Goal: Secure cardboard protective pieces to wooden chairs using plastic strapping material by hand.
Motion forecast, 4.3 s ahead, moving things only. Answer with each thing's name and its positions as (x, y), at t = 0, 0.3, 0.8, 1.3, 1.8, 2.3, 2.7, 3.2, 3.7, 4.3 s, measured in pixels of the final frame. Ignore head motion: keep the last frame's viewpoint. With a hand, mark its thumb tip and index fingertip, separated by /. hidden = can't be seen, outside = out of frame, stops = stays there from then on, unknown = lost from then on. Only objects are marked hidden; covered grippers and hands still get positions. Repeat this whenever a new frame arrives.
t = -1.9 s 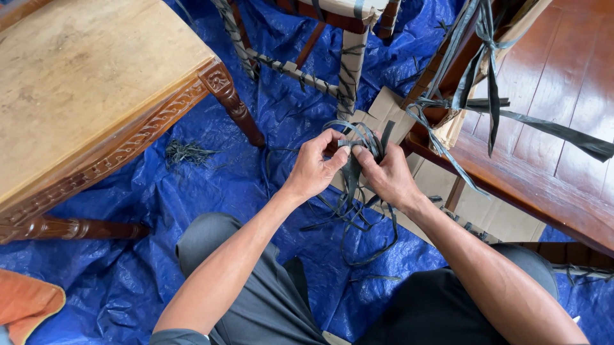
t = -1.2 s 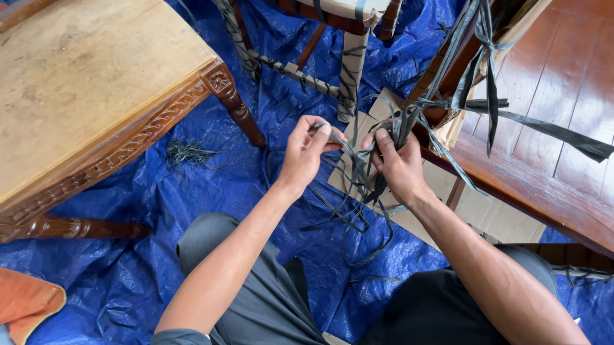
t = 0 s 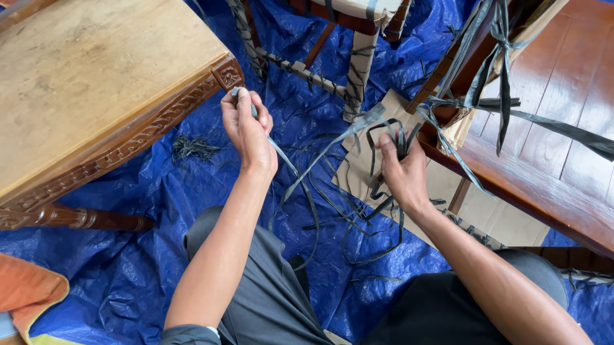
bundle of gray plastic straps: (376, 163) (356, 172) (342, 178) (384, 162) (381, 166) (379, 165) (359, 164) (351, 176) (367, 172) (379, 169)
left hand: (242, 88)/(247, 92) (244, 96)/(250, 100) (319, 125)/(319, 123) (364, 154)/(363, 150) (313, 118)/(318, 122) (325, 128)/(332, 139) (317, 124)/(325, 133) (297, 115)/(308, 124) (361, 144)/(364, 144) (265, 92)/(262, 94)
right hand: (384, 134)/(377, 139) (353, 161)/(345, 184) (333, 186)/(339, 195) (393, 135)/(374, 148) (391, 137)/(374, 151) (389, 136)/(370, 148) (341, 177)/(336, 167) (337, 184)/(332, 179) (365, 155)/(366, 161) (380, 147)/(377, 165)

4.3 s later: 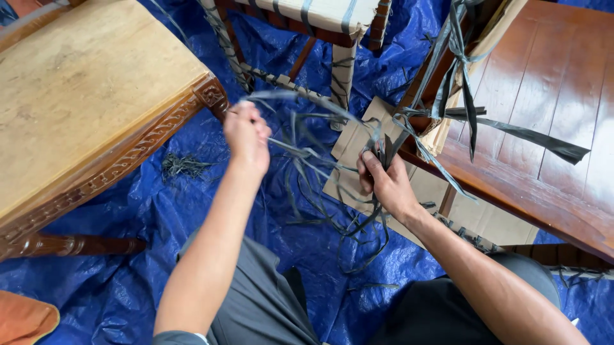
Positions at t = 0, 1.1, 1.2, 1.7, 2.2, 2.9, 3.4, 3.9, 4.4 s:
bundle of gray plastic straps: (365, 172) (366, 126) (371, 126) (350, 169) (362, 173) (348, 181) (358, 182) (340, 186) (349, 175)
left hand: (250, 104)/(247, 106) (331, 143)/(342, 146) (322, 136)/(334, 143) (331, 140)/(340, 137) (200, 88)/(222, 83) (282, 112)/(302, 123) (298, 118)/(316, 133) (312, 127)/(328, 142) (339, 143)/(333, 153)
right hand: (363, 151)/(361, 169) (388, 46)/(378, 63) (382, 46)/(368, 67) (341, 145)/(343, 156) (374, 144)/(369, 158) (337, 166)/(332, 151) (359, 151)/(353, 163) (321, 184)/(321, 192) (345, 165)/(342, 174)

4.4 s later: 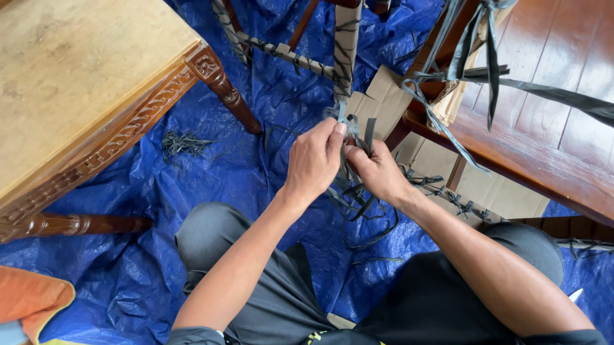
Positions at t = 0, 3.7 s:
bundle of gray plastic straps: (353, 158) (394, 170)
left hand: (342, 124)/(336, 136) (398, 111)/(376, 85)
right hand: (348, 148)/(345, 158) (357, 146)/(365, 137)

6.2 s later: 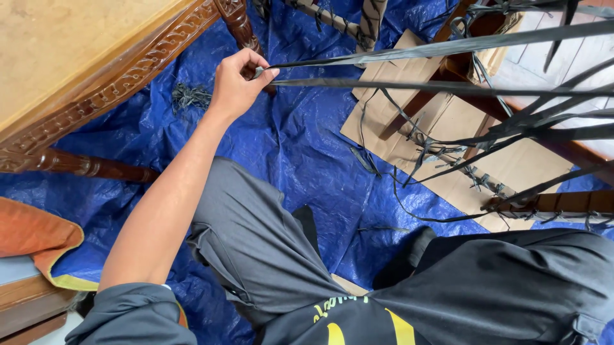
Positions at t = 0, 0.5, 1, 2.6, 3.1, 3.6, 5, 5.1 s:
bundle of gray plastic straps: (518, 110) (522, 114) (602, 177) (484, 117) (534, 153) (555, 92) (469, 99) (479, 122)
left hand: (275, 70)/(264, 70) (243, 86)/(238, 86) (272, 88)/(266, 83) (304, 99)/(301, 93) (346, 194)/(332, 191) (458, 159)/(451, 179) (381, 194)/(371, 196) (371, 203)/(360, 201)

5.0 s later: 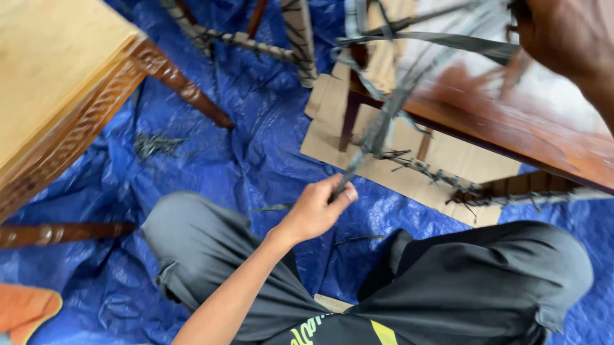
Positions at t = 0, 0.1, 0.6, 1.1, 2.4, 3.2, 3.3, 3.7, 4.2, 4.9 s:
bundle of gray plastic straps: (413, 86) (429, 106) (480, 115) (517, 65) (531, 6) (521, 14) stops
single gray plastic strap: hidden hidden hidden hidden (539, 94) (574, 36) (569, 42) (590, 61) (509, 59) (559, 103)
left hand: (352, 188)/(345, 191) (345, 198)/(337, 198) (341, 216)/(340, 193) (346, 200)/(348, 173) (497, 75)/(495, 42) (583, 69)/(565, 36) (568, 81)/(551, 49) (534, 107)/(535, 119) (378, 98)/(386, 126) (379, 189)/(382, 145)
right hand: (541, 34)/(537, 22) (511, 49)/(505, 35) (466, 68)/(480, 64) (531, 78)/(589, 22) (576, 37)/(571, 28) (579, 45)/outside (575, 45)/outside outside outside outside

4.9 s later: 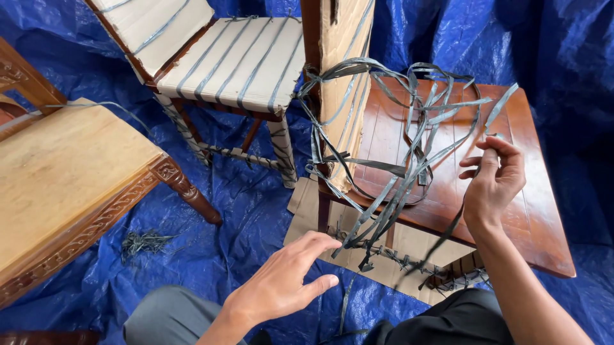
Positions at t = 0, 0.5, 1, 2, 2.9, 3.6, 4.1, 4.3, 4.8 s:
single gray plastic strap: (465, 203) (436, 180) (433, 173) (406, 33) outside outside (412, 1) (393, 40) (322, 71)
left hand: (335, 280)/(335, 242) (310, 209)/(301, 178) outside outside outside outside/(276, 3) (282, 35)/(273, 55) (309, 70)/(302, 85) (304, 96)/(291, 108)
right hand: (491, 147)/(488, 141) (428, 162)/(427, 150) (426, 160)/(429, 156) outside outside (451, 36)/outside (426, 41)/(411, 36) (395, 78)/(381, 52) (342, 50)/(338, 41)

